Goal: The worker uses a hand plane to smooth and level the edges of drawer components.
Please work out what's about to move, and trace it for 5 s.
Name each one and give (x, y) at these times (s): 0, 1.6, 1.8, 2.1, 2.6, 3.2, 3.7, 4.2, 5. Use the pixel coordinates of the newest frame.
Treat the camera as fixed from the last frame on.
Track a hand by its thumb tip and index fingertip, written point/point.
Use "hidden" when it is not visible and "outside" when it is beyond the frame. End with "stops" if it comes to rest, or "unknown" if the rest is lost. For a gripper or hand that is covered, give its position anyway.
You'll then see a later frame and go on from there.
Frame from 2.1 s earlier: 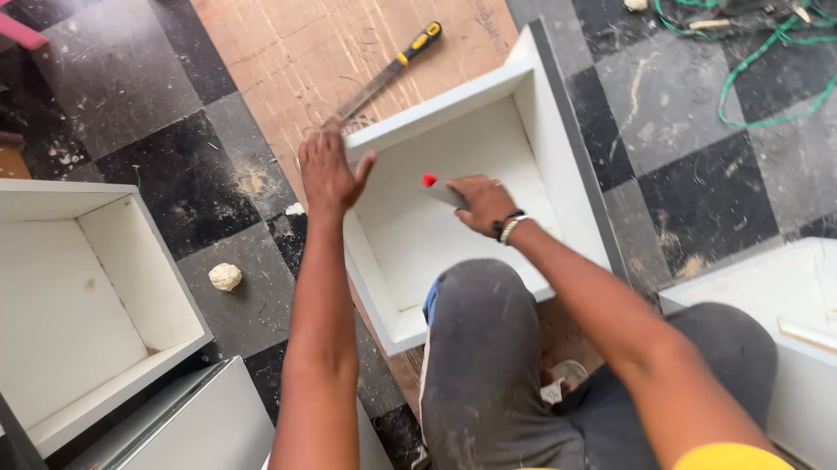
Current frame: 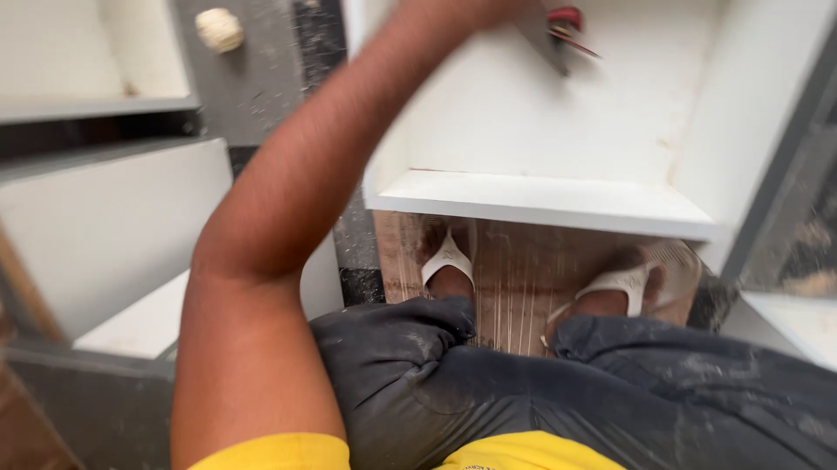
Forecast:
hand plane with red handles: (552, 34) (518, 22) (518, 22) (518, 22) (518, 22) (518, 22) (510, 34) outside outside
left hand: (597, 122)/(587, 22) (769, 264)/(721, 168) (758, 231)/(725, 164) (750, 185)/(733, 106) (761, 80)/(742, 32) (763, 66)/(723, 51) (477, 64)/outside outside (836, 89)/outside

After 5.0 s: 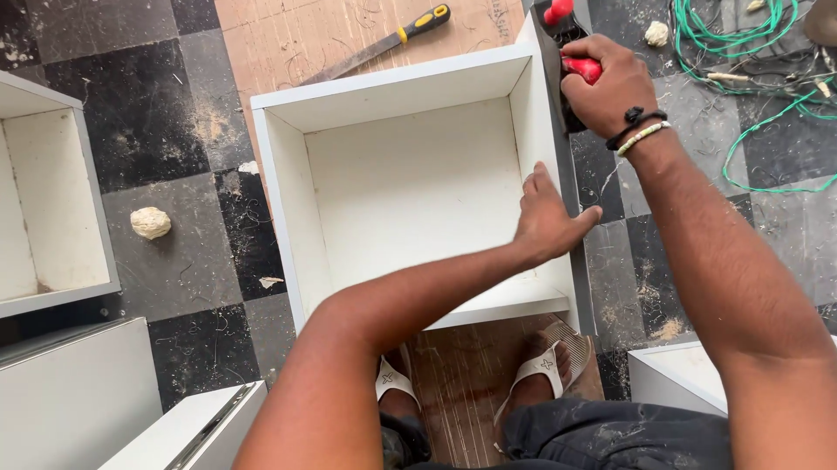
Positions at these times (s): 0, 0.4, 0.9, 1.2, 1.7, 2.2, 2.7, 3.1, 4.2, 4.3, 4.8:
hand plane with red handles: (565, 63) (572, 29) (559, 33) (555, 12) (560, 6) (684, 15) (612, 43) (591, 98) (577, 7) (581, 55) (615, 76)
left hand: (602, 216)/(535, 165) (582, 209)/(536, 168) (574, 211)/(530, 168) (574, 208)/(529, 164) (583, 211)/(539, 169) (578, 41)/outside (555, 21)/(541, 15) (554, 27)/(536, 14) (503, 20)/(489, 51) (506, 20)/(492, 51) outside/(484, 18)
right hand: (569, 77)/(568, 53) (559, 13)/(573, 12) (551, 66)/(557, 48) (549, 26)/(563, 17) outside outside/(687, 4) (607, 51)/(610, 45) (585, 112)/(588, 101) (572, 49)/(579, 27) (577, 83)/(582, 59) (598, 100)/(609, 90)

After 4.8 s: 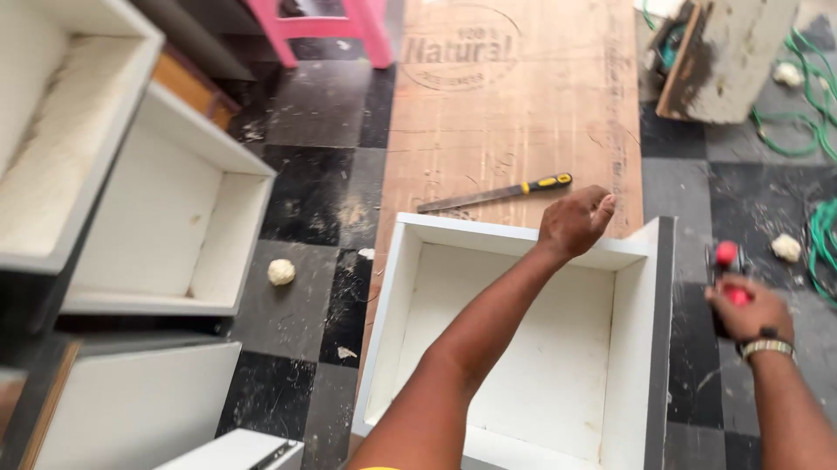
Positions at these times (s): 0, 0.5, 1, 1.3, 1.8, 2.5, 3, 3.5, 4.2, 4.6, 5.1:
hand plane with red handles: (727, 281) (684, 324) (682, 332) (676, 331) (676, 356) (693, 388) stops
left hand: (611, 195)/(601, 203) (409, 109)/(417, 115) (433, 119)/(436, 127) (484, 145)/(484, 159) (648, 336)/(608, 335) (668, 353)/(621, 354) (661, 369)/(622, 349) (674, 343)/(624, 328) (665, 320)/(634, 312) (594, 219)/(582, 226) (515, 171)/(508, 180)
right hand: (706, 293)/(721, 286) (659, 336)/(676, 313) (673, 339)/(681, 323) (672, 341)/(674, 335) (670, 367)/(679, 342) (658, 241)/(686, 232) (628, 272)/(667, 224) (629, 278)/(673, 231) (632, 278)/(667, 228) (620, 282)/(665, 248) (632, 283)/(675, 245)

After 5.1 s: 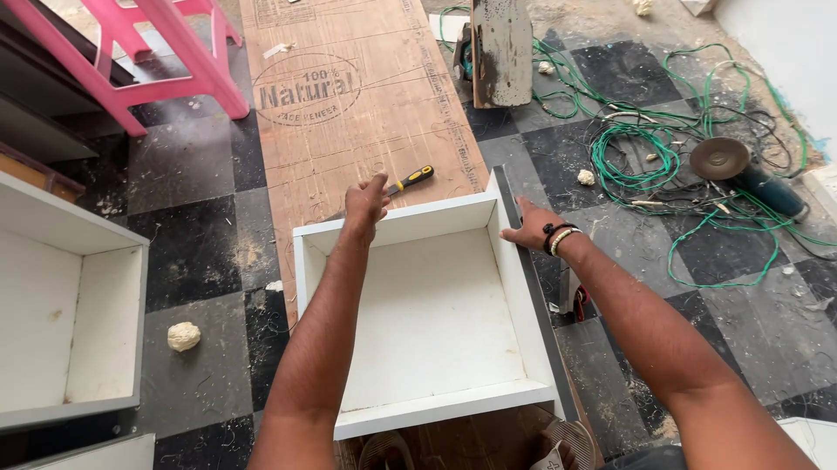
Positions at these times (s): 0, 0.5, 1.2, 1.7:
left hand: (384, 172)/(382, 184) (366, 165)/(364, 176) (264, 122)/(302, 116) (291, 118)/(321, 119)
right hand: (505, 235)/(523, 197) (505, 227)/(526, 207) (508, 228)/(529, 209) (507, 222)/(510, 181)

